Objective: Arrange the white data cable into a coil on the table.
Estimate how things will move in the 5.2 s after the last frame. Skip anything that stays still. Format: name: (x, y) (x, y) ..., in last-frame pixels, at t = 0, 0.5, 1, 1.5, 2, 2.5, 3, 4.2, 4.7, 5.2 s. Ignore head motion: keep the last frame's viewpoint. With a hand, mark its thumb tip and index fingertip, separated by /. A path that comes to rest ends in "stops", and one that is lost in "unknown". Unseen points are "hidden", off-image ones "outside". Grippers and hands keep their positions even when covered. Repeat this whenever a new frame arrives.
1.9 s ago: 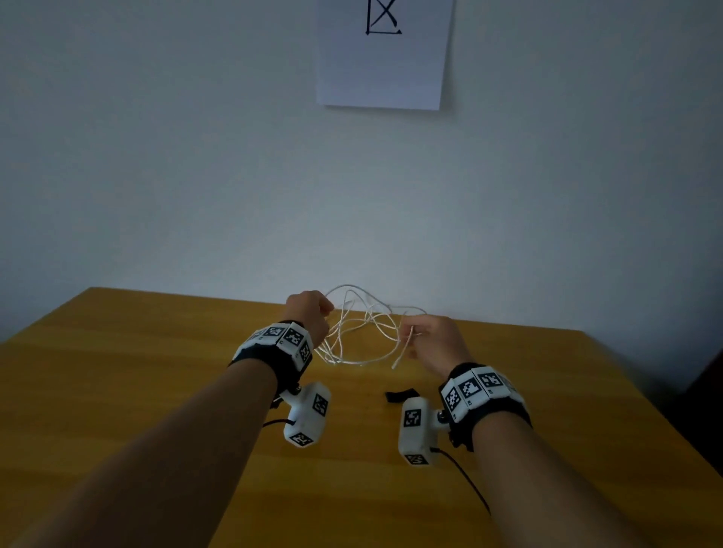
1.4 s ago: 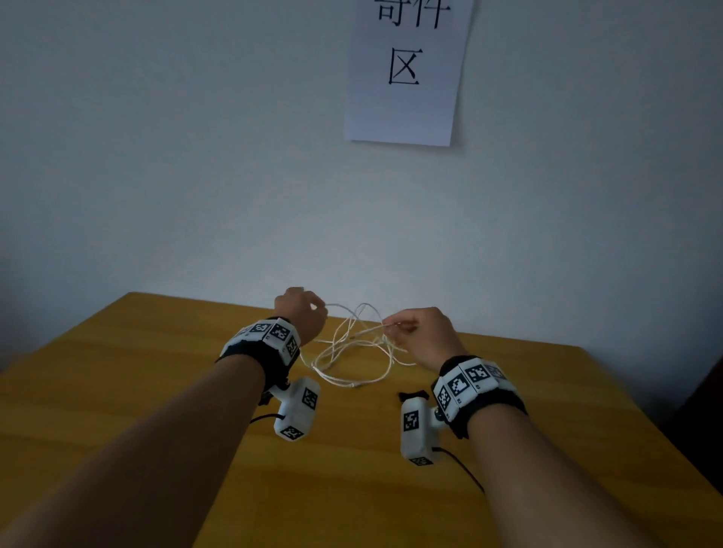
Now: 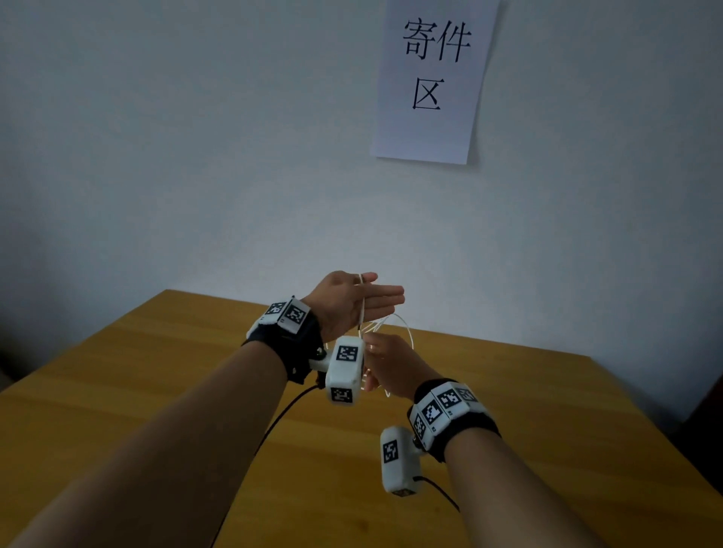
white data cable: (378, 322) (369, 348) (373, 375) (380, 371) (374, 375) (369, 386) (367, 384) (373, 331) (354, 359) (373, 374)
left hand: (374, 287)/(378, 276) (364, 322)/(372, 309) (365, 348)/(364, 351) (371, 309)/(362, 310) (357, 235)/(361, 242) (365, 269)/(372, 284) (365, 290)/(370, 307) (361, 255)/(360, 271) (378, 301)/(365, 306) (373, 323)/(336, 349)
right hand: (362, 348)/(356, 359) (365, 364)/(363, 371) (375, 339)/(378, 339) (374, 321)/(384, 352) (372, 359)/(370, 361) (349, 345)/(362, 363) (347, 354)/(362, 364) (383, 347)/(366, 348) (361, 344)/(350, 342) (376, 341)/(377, 345)

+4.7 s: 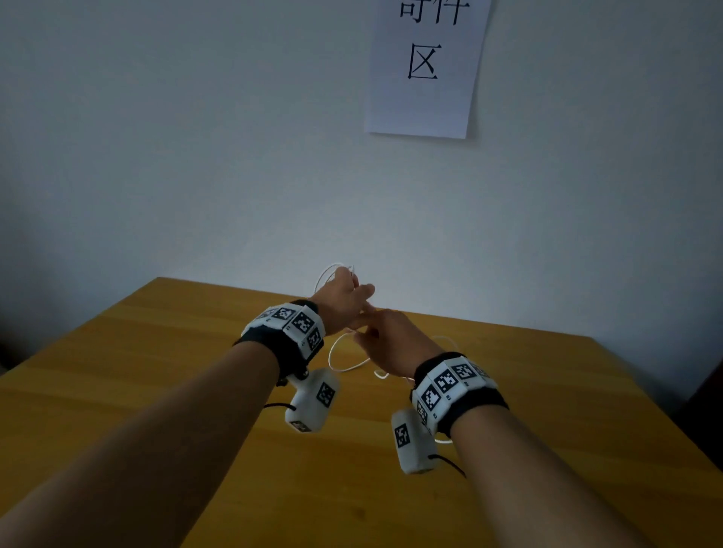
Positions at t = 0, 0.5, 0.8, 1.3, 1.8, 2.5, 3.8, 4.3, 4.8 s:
white data cable: (348, 345) (369, 360) (373, 359) (373, 318) (361, 338) (363, 357) (362, 355) (364, 353) (366, 340)
left hand: (372, 285)/(359, 290) (368, 308)/(330, 335) (359, 309)/(330, 317) (340, 247)/(327, 266) (369, 259)/(367, 266) (377, 304)/(339, 321) (369, 284)/(373, 296) (353, 346)/(348, 323) (348, 315)/(319, 331)
right hand: (356, 330)/(344, 328) (371, 326)/(372, 330) (379, 316)/(389, 332) (384, 314)/(385, 322) (374, 332)/(350, 320) (383, 345)/(365, 335) (371, 355)/(367, 355) (397, 340)/(385, 344) (435, 336)/(432, 336)

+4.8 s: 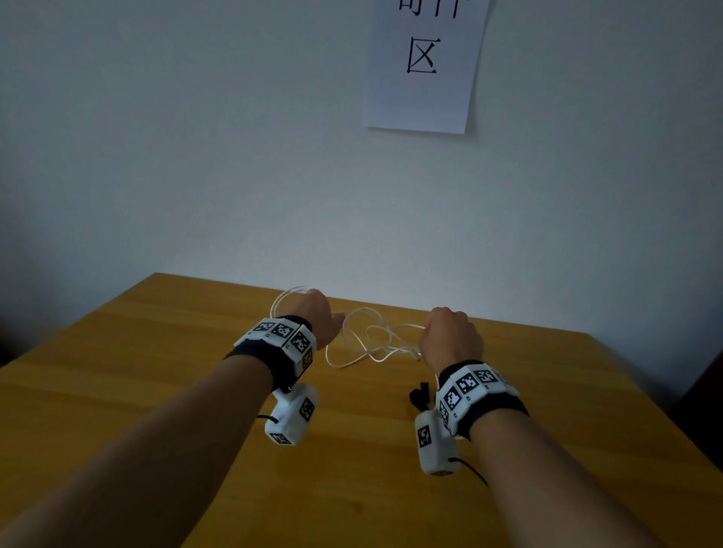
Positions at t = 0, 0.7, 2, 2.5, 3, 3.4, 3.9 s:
white data cable: (364, 336) (367, 349) (370, 364) (370, 359) (380, 338) (370, 299) (372, 306)
left hand: (346, 310)/(316, 326) (325, 298)/(318, 319) (377, 302)/(361, 308) (367, 312)/(331, 336) (368, 277)/(340, 292) (358, 249)/(361, 268) (342, 246)/(365, 259)
right hand: (433, 332)/(430, 331) (436, 315)/(434, 310) (364, 344)/(364, 357) (366, 332)/(385, 357) (389, 310)/(392, 336) (371, 329)/(379, 335) (396, 326)/(394, 343)

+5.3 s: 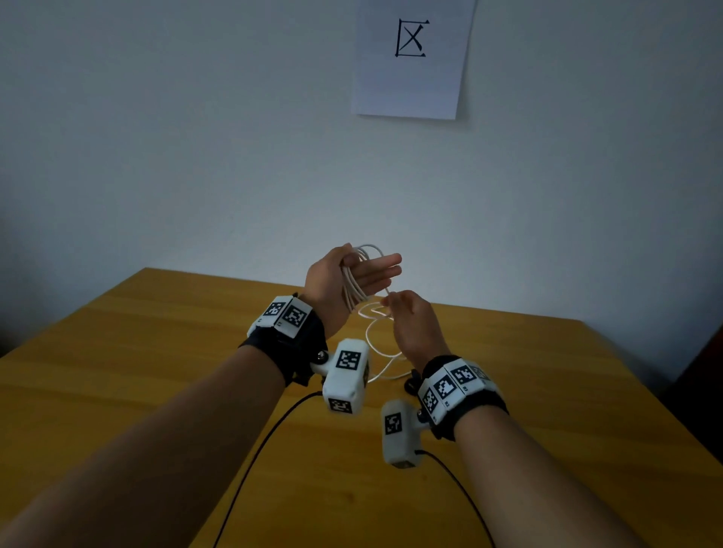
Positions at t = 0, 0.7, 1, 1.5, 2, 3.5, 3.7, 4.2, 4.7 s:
white data cable: (361, 289) (365, 308) (352, 304) (365, 335) (366, 348) (346, 274) (340, 278) (363, 310) (366, 354)
left hand: (352, 248)/(352, 266) (371, 248)/(386, 270) (378, 278)/(370, 299) (369, 305)/(360, 315) (368, 292)/(349, 326) (377, 272)/(366, 291) (370, 289)/(358, 304) (345, 308)/(344, 317) (383, 305)/(345, 331)
right hand: (395, 291)/(381, 302) (363, 319)/(355, 310) (364, 329)/(353, 329) (368, 332)/(370, 345) (378, 311)/(381, 343) (366, 339)/(355, 343) (368, 334)/(369, 351) (378, 319)/(383, 327) (378, 307)/(416, 341)

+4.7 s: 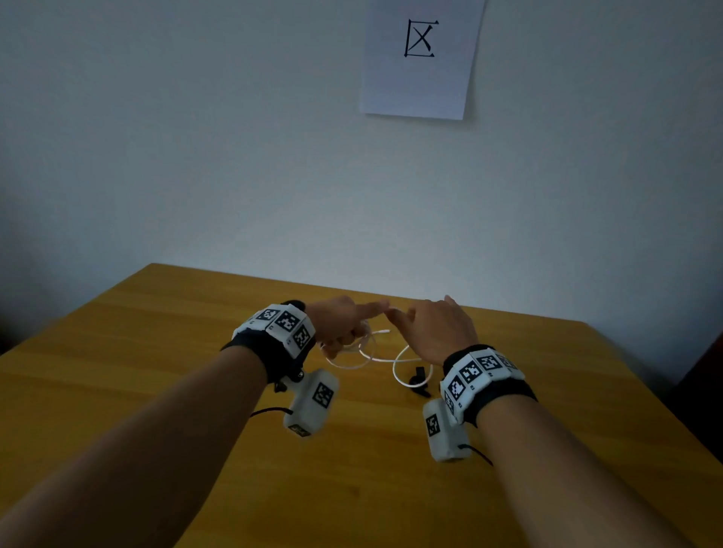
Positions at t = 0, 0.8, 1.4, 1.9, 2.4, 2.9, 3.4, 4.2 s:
white data cable: (373, 350) (366, 287) (347, 288) (338, 339) (340, 390) (383, 311) (373, 293) (353, 285)
left hand: (390, 302)/(353, 328) (357, 244)/(358, 263) (379, 288)/(365, 299) (353, 297)/(341, 304) (346, 292)/(332, 307) (369, 264)/(355, 287) (367, 242)/(371, 267) (390, 271)/(376, 296)
right hand: (385, 304)/(422, 339) (374, 329)/(380, 332) (368, 339)/(358, 330) (368, 334)/(361, 317) (375, 299)/(369, 317) (380, 292)/(377, 316) (364, 317)/(370, 325) (372, 359)/(351, 348)

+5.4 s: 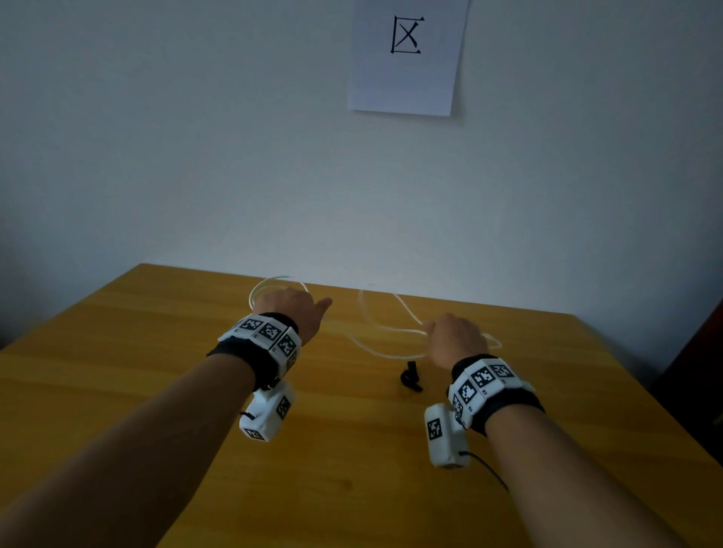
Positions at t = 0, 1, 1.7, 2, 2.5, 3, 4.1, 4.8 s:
white data cable: (350, 314) (364, 326) (364, 273) (360, 273) (366, 320) (392, 330) (342, 279) (333, 315)
left hand: (330, 297)/(294, 333) (362, 282)/(336, 311) (380, 255)/(402, 286) (395, 266)/(389, 298) (375, 311)/(364, 335) (395, 296)/(368, 320) (380, 280)/(375, 312) (366, 312)/(337, 346)
right hand: (431, 328)/(430, 339) (388, 304)/(386, 330) (371, 331)/(372, 348) (375, 340)/(374, 354) (402, 330)/(406, 346) (401, 306)/(396, 319) (367, 329)/(365, 338) (389, 321)/(396, 335)

